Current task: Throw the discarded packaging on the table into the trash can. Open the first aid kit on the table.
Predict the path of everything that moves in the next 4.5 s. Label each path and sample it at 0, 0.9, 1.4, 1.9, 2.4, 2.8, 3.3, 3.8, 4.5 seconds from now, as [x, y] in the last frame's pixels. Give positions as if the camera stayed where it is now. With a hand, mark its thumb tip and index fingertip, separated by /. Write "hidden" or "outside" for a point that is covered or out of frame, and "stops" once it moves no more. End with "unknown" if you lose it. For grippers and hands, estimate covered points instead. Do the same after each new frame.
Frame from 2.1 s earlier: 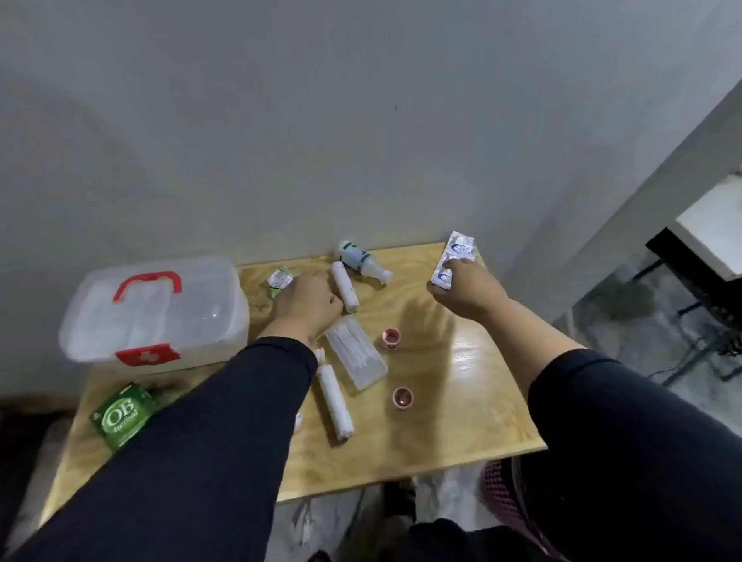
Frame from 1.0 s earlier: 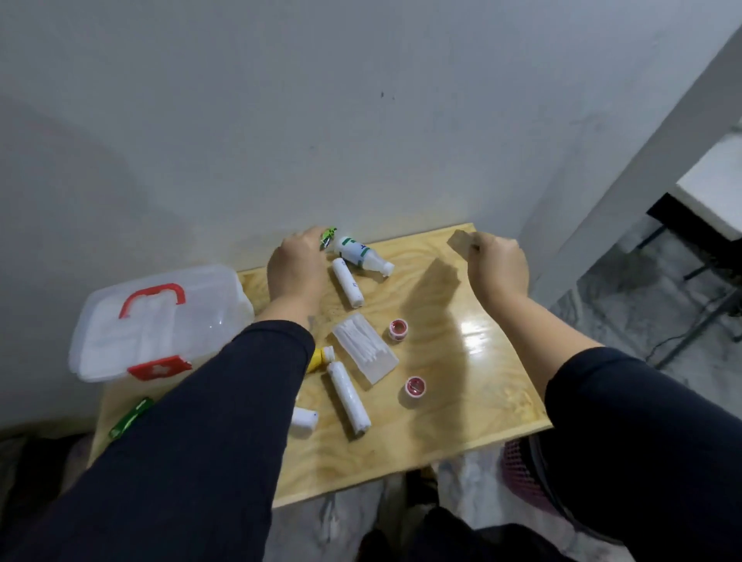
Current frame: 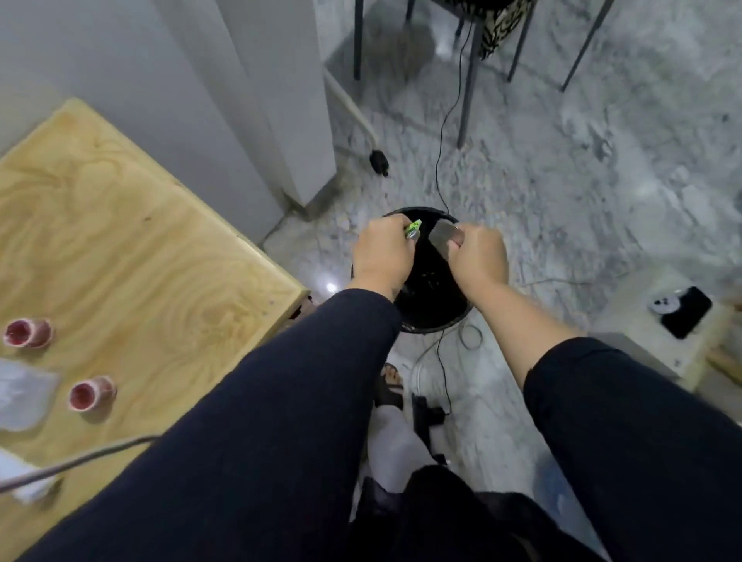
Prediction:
silver and blue medicine strip: [444, 235] [418, 292] stops
green and white sachet: [413, 229] [382, 398] hidden hidden hidden hidden hidden hidden hidden
left hand: [404, 234]/[410, 227] [266, 292]/[264, 265] outside outside outside outside outside outside outside
right hand: [458, 239]/[452, 237] [341, 277]/[342, 244] outside outside outside outside outside outside outside

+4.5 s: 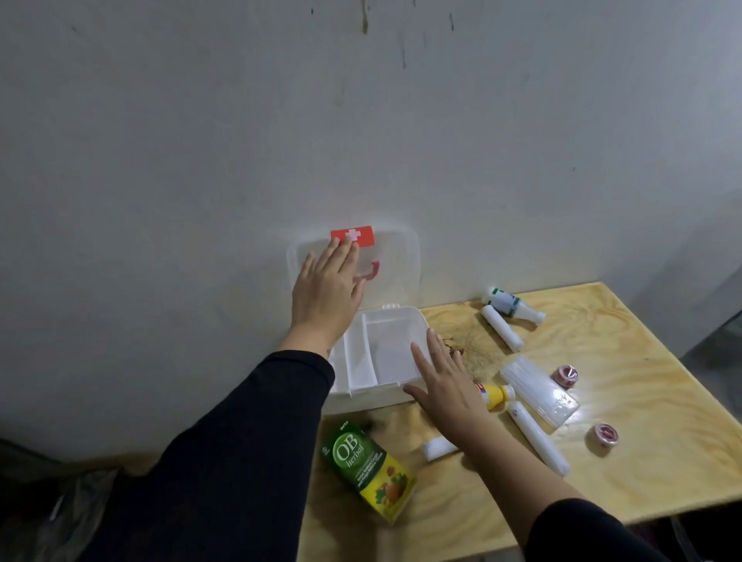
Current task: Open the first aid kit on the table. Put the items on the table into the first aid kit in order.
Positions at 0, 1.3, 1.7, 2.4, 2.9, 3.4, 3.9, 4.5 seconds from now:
green and yellow OB Herbal box: [370, 470] [368, 467] [452, 421] [411, 329] [380, 343] [375, 347] [383, 360] [383, 360]
left hand: [359, 275]/[351, 237] [356, 369]/[323, 340] [356, 370]/[324, 342] [356, 368]/[325, 342] [356, 368]/[326, 341] [355, 369]/[326, 339] [357, 371]/[323, 343] [356, 371]/[326, 345]
right hand: [405, 381]/[415, 335] [378, 518]/[394, 456] [472, 475]/[482, 411] [443, 341]/[435, 296] [389, 346]/[385, 319] [386, 355]/[382, 343] [466, 341]/[460, 324] [544, 416]/[548, 387]

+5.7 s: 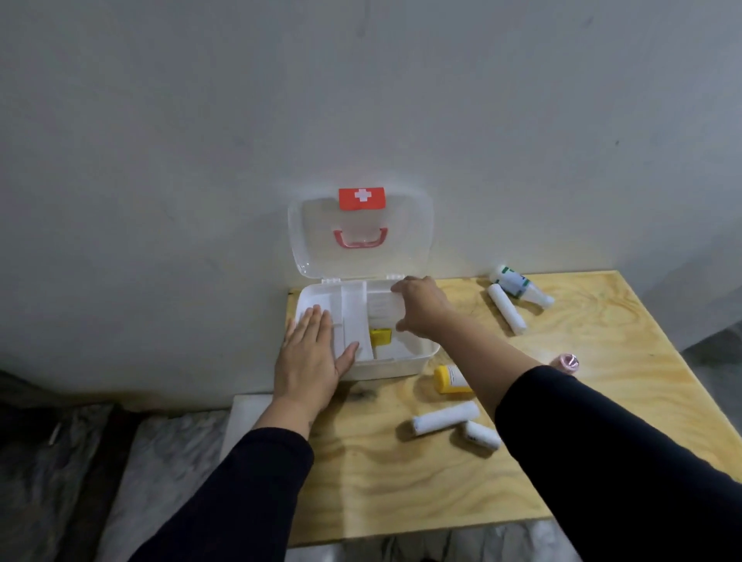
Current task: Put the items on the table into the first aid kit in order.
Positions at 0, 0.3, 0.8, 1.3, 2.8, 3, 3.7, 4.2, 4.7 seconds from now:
yellow bottle with white cap: [452, 379] [452, 379] [452, 379] [452, 379] [410, 311] [408, 313] [416, 305] stops
right hand: [396, 323]/[394, 287] [380, 323]/[384, 290] [384, 319]/[388, 287] [501, 383]/[494, 355] [412, 291]/[414, 274] [412, 296]/[413, 279] [547, 303]/[547, 294] [551, 309]/[545, 296] [544, 272]/[540, 258]

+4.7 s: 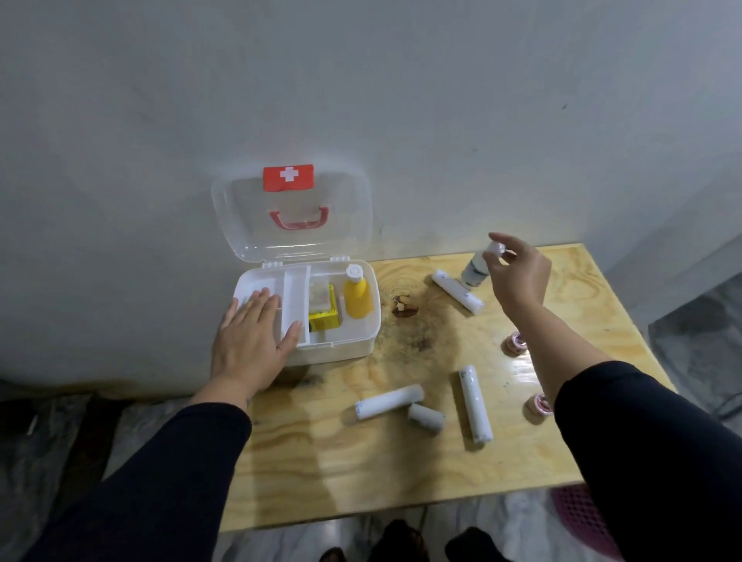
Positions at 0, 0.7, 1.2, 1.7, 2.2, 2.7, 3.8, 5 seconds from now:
white bottle with green and blue label: [482, 264] [338, 310] stops
white bandage roll: [457, 292] [457, 292] [457, 292] [457, 292] [457, 292] [492, 259] [432, 254] hidden
long white bandage roll: [475, 403] hidden hidden [469, 384] [434, 311] [450, 270] [421, 252] hidden
left hand: [295, 317]/[273, 290] [296, 319]/[271, 295] [296, 319]/[272, 293] [296, 319]/[272, 293] [293, 319]/[273, 294] [291, 320]/[271, 295] [294, 318]/[274, 292] [287, 341]/[255, 296]
right hand: [491, 249]/[489, 235] [336, 290]/[336, 271] [370, 290]/[372, 275] [468, 389]/[475, 376] [439, 314]/[440, 305] [449, 263]/[455, 266] [411, 261]/[429, 227] [385, 373]/[391, 347]

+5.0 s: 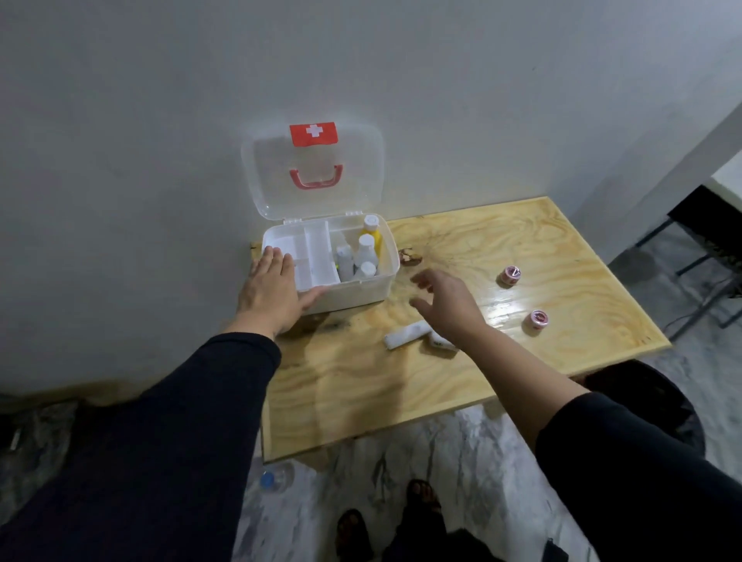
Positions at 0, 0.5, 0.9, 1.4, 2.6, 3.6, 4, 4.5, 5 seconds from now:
white bandage roll: [408, 334] [401, 337] [393, 331] [377, 292] [314, 234] [321, 248] stops
short white bandage roll: [442, 341] [412, 348] hidden hidden [292, 276] [276, 274] stops
small red and white tape roll: [510, 276] [510, 276] [510, 276] [510, 276] [510, 276] [510, 276] [510, 276] [500, 278] [371, 208]
left hand: [322, 285]/[282, 252] [323, 285]/[282, 252] [323, 285]/[283, 251] [324, 283]/[277, 245] [309, 280]/[269, 255] [467, 251]/[474, 238] [490, 305]/[488, 290] [468, 284]/[466, 270] [343, 251]/[332, 226]
right hand: [413, 300]/[415, 280] [423, 344]/[402, 310] [399, 338]/[382, 310] [364, 312]/[380, 285] [301, 267]/[296, 259] [532, 293]/[511, 282] [524, 311]/[523, 276] [500, 272]/[487, 271] [361, 211]/[354, 199]

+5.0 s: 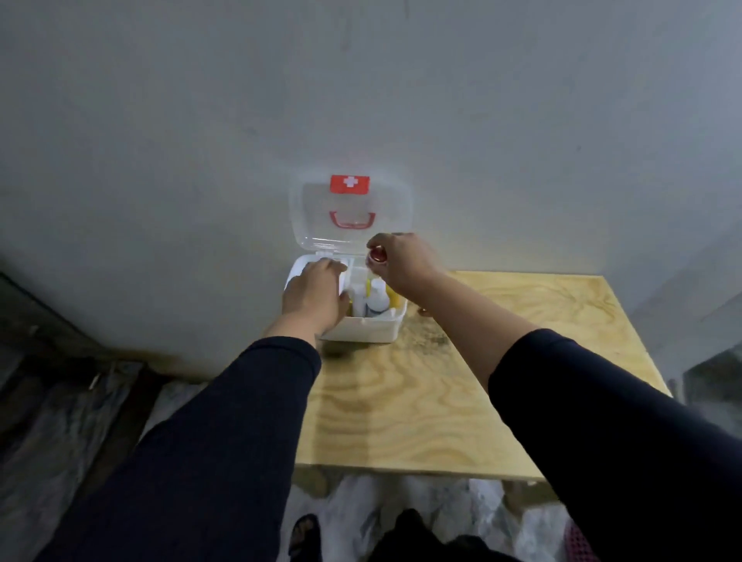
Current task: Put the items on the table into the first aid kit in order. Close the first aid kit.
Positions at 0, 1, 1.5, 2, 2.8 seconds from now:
clear first aid kit with red-handled lid: [350, 263] [350, 263] [348, 263] [341, 287] [344, 290]
small red and white tape roll: [378, 255] [294, 268] [294, 268] hidden hidden
left hand: [346, 288]/[344, 264] [310, 308]/[302, 269] [310, 307]/[300, 271] [269, 243]/[296, 285] [312, 304]/[290, 257]
right hand: [368, 256]/[368, 244] [314, 243]/[308, 225] [359, 195]/[349, 175] [346, 291]/[340, 267] [348, 318]/[364, 274]

